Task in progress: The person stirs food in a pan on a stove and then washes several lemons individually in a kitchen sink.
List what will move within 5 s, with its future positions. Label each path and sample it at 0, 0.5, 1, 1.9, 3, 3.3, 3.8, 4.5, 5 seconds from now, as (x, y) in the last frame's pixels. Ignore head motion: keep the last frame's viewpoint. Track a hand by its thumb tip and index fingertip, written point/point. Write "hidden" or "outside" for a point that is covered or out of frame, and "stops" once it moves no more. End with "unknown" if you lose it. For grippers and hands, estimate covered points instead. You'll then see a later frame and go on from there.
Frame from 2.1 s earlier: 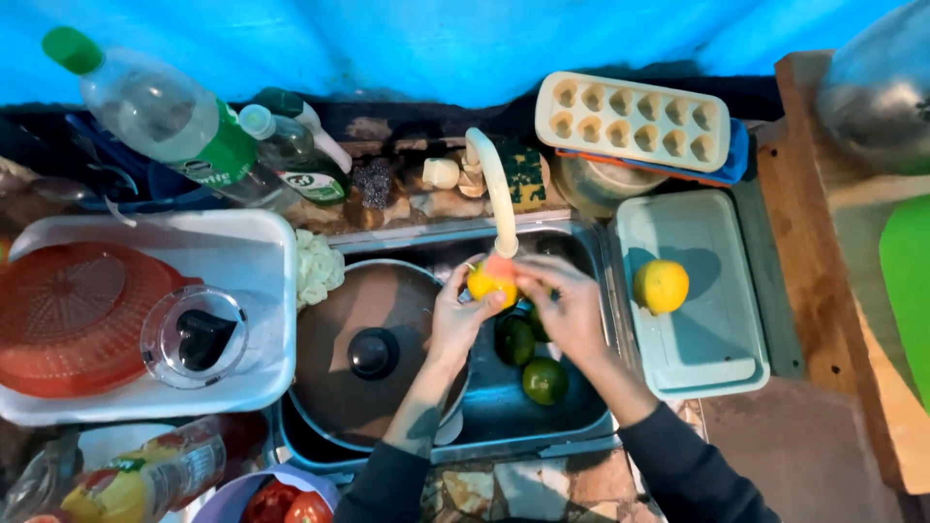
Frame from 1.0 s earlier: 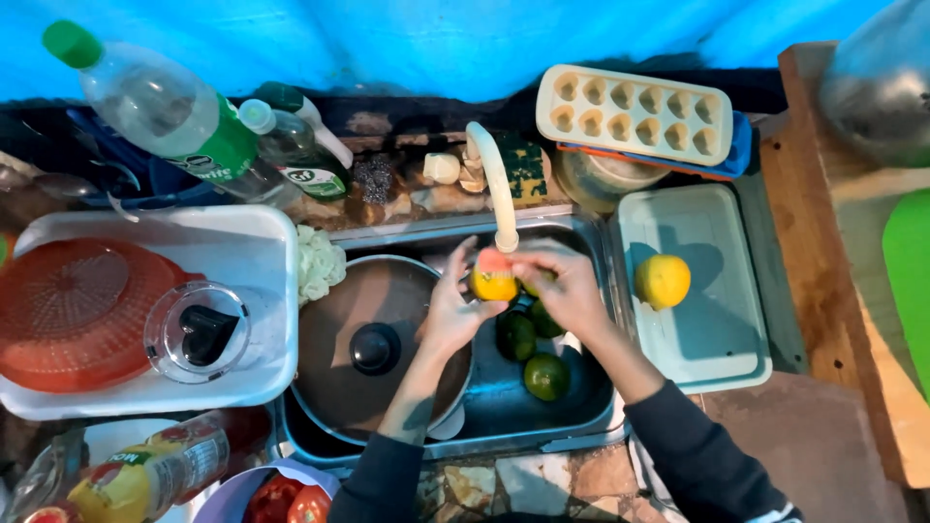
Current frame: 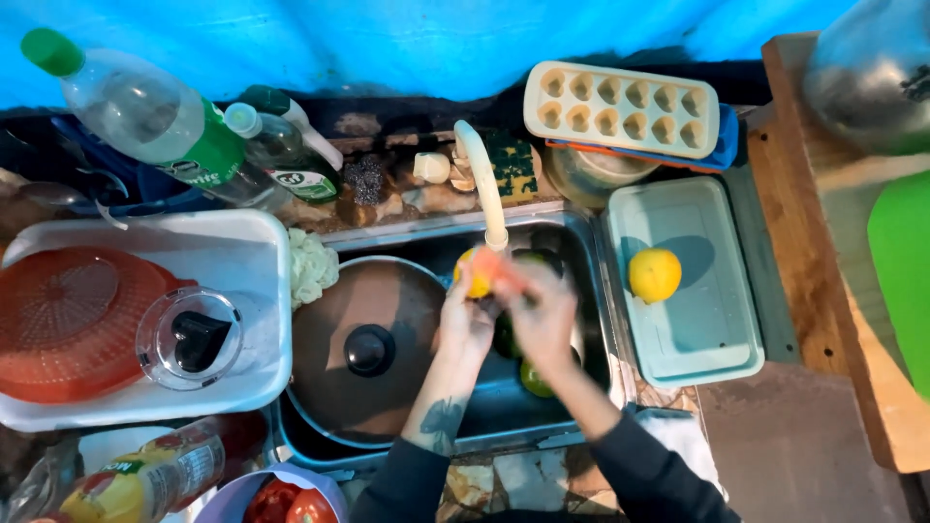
yellow lemon: (472, 273) (480, 273) (480, 269) (482, 283) (688, 361) (677, 369) stops
yellow lemon: (654, 275) (654, 275) (654, 275) (654, 275) (654, 275) (654, 275) (617, 277) (490, 275) (491, 275)
small pink scrub brush: (494, 267) (500, 256) (507, 253) (525, 265) (532, 377) (537, 370) (566, 366) (496, 254) (500, 256)
left hand: (463, 270)/(473, 261) (448, 267)/(477, 260) (455, 267)/(476, 258) (459, 282)/(479, 275) (686, 389)/(679, 341) (692, 363)/(666, 308) (627, 311)/(615, 249) (505, 299)/(486, 249) (506, 297)/(488, 243)
right hand: (508, 284)/(512, 261) (513, 280)/(509, 257) (512, 280)/(511, 258) (545, 282)/(541, 262) (539, 382)/(541, 370) (545, 379)/(547, 365) (560, 375)/(565, 357) (509, 283)/(505, 262) (514, 288)/(504, 265)

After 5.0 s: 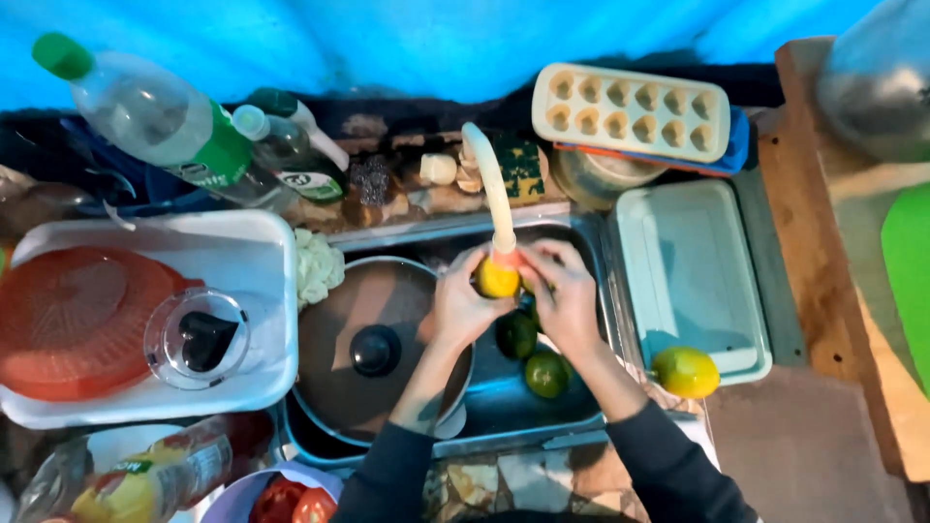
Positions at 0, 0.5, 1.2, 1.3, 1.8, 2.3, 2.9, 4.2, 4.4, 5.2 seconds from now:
yellow lemon: (498, 278) (496, 282) (496, 291) (493, 291) (494, 291) (493, 283) (483, 266) (485, 269) (490, 274) (493, 275)
small pink scrub brush: (507, 259) (513, 264) (513, 267) (488, 279) (487, 275) (501, 260) (494, 280) (499, 266) (508, 268) (517, 261)
left hand: (513, 299)/(495, 246) (507, 309)/(490, 255) (499, 303)/(482, 231) (502, 301)/(482, 229) (502, 301)/(478, 227) (510, 320)/(471, 234) (511, 299)/(491, 241) (455, 254)/(471, 246) (460, 257)/(473, 246) (461, 260)/(482, 252)

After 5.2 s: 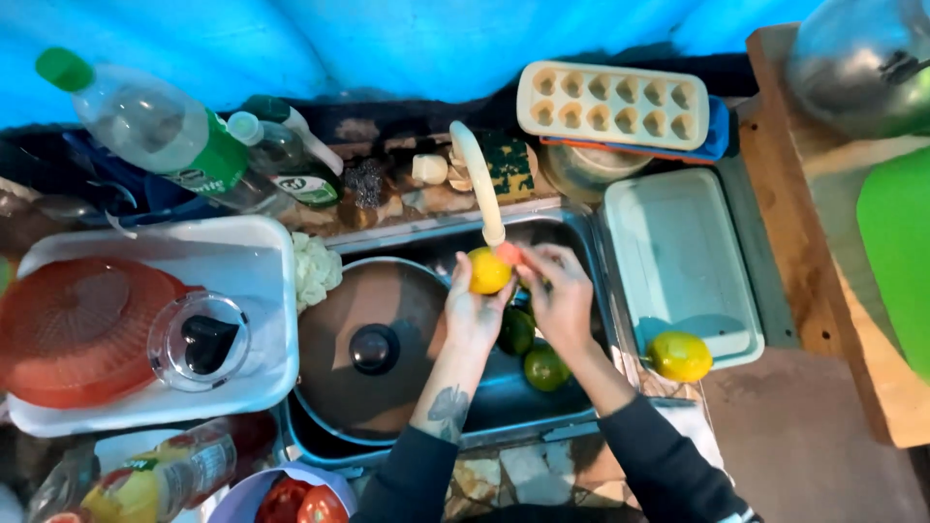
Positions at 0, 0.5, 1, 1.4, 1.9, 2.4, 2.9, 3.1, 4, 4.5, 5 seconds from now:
small pink scrub brush: (509, 254) (492, 285) (507, 247) (481, 274) (492, 258) (507, 250) (515, 265) (502, 259) (488, 278) (503, 259) (476, 277)
left hand: (455, 257)/(475, 249) (457, 260)/(462, 247) (507, 283)/(487, 251) (503, 292)/(482, 250) (510, 295)/(486, 245) (510, 303)/(470, 231) (507, 294)/(494, 252) (508, 304)/(494, 255) (490, 298)/(468, 228) (509, 295)/(487, 241) (502, 298)/(469, 231)

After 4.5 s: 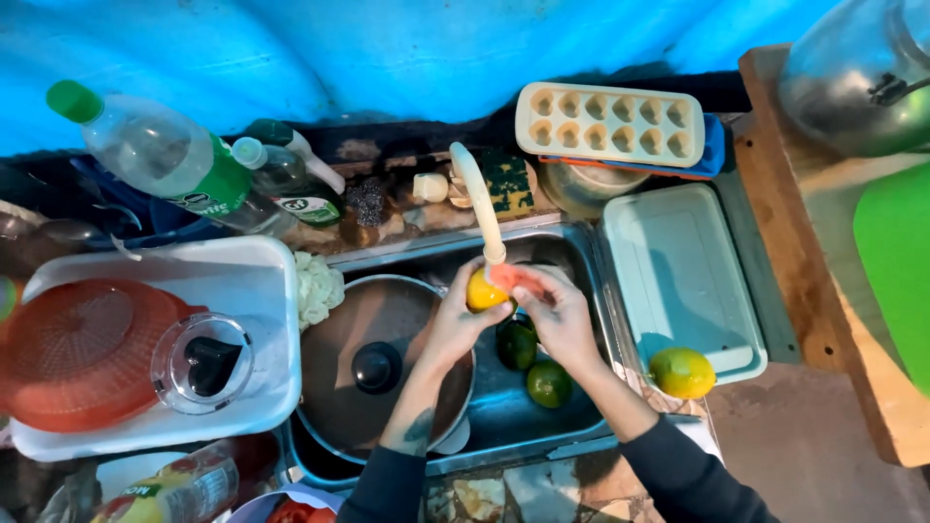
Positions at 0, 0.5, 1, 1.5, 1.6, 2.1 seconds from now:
small pink scrub brush: (504, 276) (478, 294) (486, 268) (501, 267) (485, 290) (492, 269)
left hand: (510, 312)/(488, 258) (503, 314)/(471, 247) (503, 313)/(487, 261) (504, 316)/(485, 263) (507, 313)/(483, 260) (490, 307)/(479, 264)

